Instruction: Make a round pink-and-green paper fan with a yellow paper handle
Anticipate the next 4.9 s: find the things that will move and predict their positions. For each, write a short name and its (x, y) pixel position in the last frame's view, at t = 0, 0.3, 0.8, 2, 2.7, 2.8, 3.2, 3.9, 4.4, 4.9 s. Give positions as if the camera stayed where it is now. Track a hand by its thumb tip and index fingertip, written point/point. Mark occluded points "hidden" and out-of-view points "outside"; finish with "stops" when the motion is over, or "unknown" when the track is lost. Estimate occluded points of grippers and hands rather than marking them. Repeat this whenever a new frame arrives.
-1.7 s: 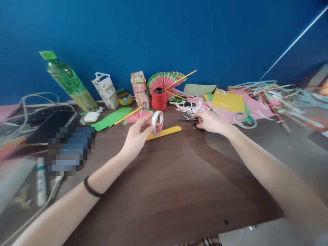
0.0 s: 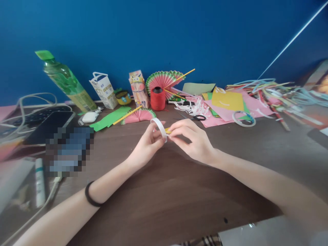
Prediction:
roll of white double-sided tape: (159, 130) (160, 127) (158, 128) (165, 128) (142, 121) (138, 126) (135, 128) stops
left hand: (169, 137)/(167, 124) (165, 135)/(162, 121) (164, 136)/(161, 123) (164, 136)/(171, 130) (143, 124)/(148, 119) (143, 127)/(146, 125) (146, 130)/(148, 131) (162, 148)/(166, 144) (165, 148)/(165, 141) (158, 147)/(165, 138)
right hand: (173, 137)/(171, 140) (173, 139)/(169, 142) (171, 143)/(168, 146) (176, 135)/(176, 137) (182, 121)/(183, 114) (177, 126)/(177, 118) (175, 135)/(170, 130) (180, 132)/(177, 128) (167, 142)/(170, 139) (167, 141)/(170, 138)

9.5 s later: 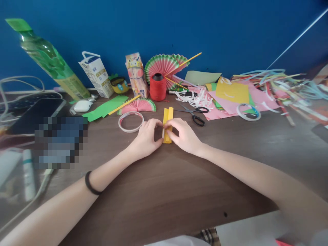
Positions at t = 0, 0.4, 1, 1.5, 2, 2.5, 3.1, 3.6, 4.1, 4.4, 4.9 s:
roll of white double-sided tape: (131, 122) (131, 122) (131, 122) (131, 122) (131, 122) (131, 122) (131, 121) (152, 121) stops
left hand: (161, 139)/(162, 128) (161, 139)/(161, 132) (161, 139)/(162, 134) (161, 139)/(162, 136) (161, 139)/(162, 133) (161, 140)/(163, 131) (144, 126)/(143, 121) (158, 128)/(158, 126) (156, 129)/(163, 122) (155, 131)/(163, 123) (155, 128)/(163, 126)
right hand: (169, 131)/(165, 132) (170, 131)/(165, 131) (169, 131)/(164, 132) (169, 131)/(164, 132) (169, 131)/(164, 132) (169, 132)/(161, 124) (169, 132)/(160, 125) (168, 131)/(158, 117) (169, 131)/(165, 126) (169, 128)/(171, 129) (169, 128)/(173, 130)

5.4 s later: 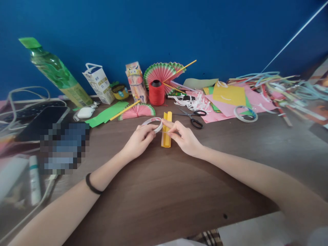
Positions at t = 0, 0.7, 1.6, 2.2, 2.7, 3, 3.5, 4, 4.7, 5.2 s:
roll of white double-sided tape: (152, 126) (152, 126) (146, 124) stops
folded yellow paper strip: (167, 130) (167, 130) (167, 130) (173, 141) (175, 144) stops
left hand: (154, 132)/(161, 130) (154, 132)/(160, 130) (152, 130)/(154, 129) (168, 156)/(174, 157) (169, 160)/(173, 162) stops
right hand: (168, 134)/(171, 136) (168, 133)/(173, 136) (171, 128)/(170, 122) (173, 126)/(178, 129) (168, 130)/(174, 133) (168, 130)/(174, 134) (169, 130)/(175, 133) (168, 131)/(173, 134) stops

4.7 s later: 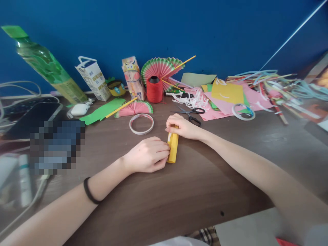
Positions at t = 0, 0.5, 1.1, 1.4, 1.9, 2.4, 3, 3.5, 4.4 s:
roll of white double-sided tape: (141, 124) (141, 124) (141, 124) (141, 124) (141, 124) (141, 124) (141, 124) (142, 123) (155, 123)
left hand: (167, 157)/(168, 161) (167, 156)/(169, 160) (165, 150)/(173, 148) (166, 147)/(172, 145) (165, 147)/(171, 145) (166, 148)/(171, 144) (164, 147)/(171, 143) (142, 132)/(146, 126) (153, 129)/(152, 131)
right hand: (165, 130)/(171, 132) (164, 131)/(170, 132) (167, 127)/(171, 132) (167, 126)/(171, 131) (171, 125)/(169, 124) (169, 131)/(165, 125) (170, 124)/(168, 124) (166, 128)/(166, 129) (170, 130)/(159, 119)

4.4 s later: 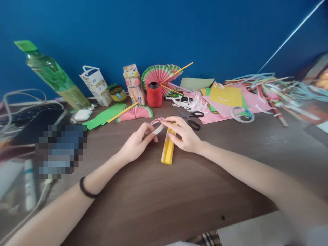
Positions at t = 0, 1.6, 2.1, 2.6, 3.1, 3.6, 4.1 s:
roll of white double-sided tape: (156, 127) (149, 128) (149, 128) (148, 127) (147, 128) (146, 129) (145, 131)
left hand: (154, 133)/(153, 135) (154, 133)/(155, 130) (154, 134)/(156, 131) (153, 133)/(153, 134) (152, 133)/(153, 130) stops

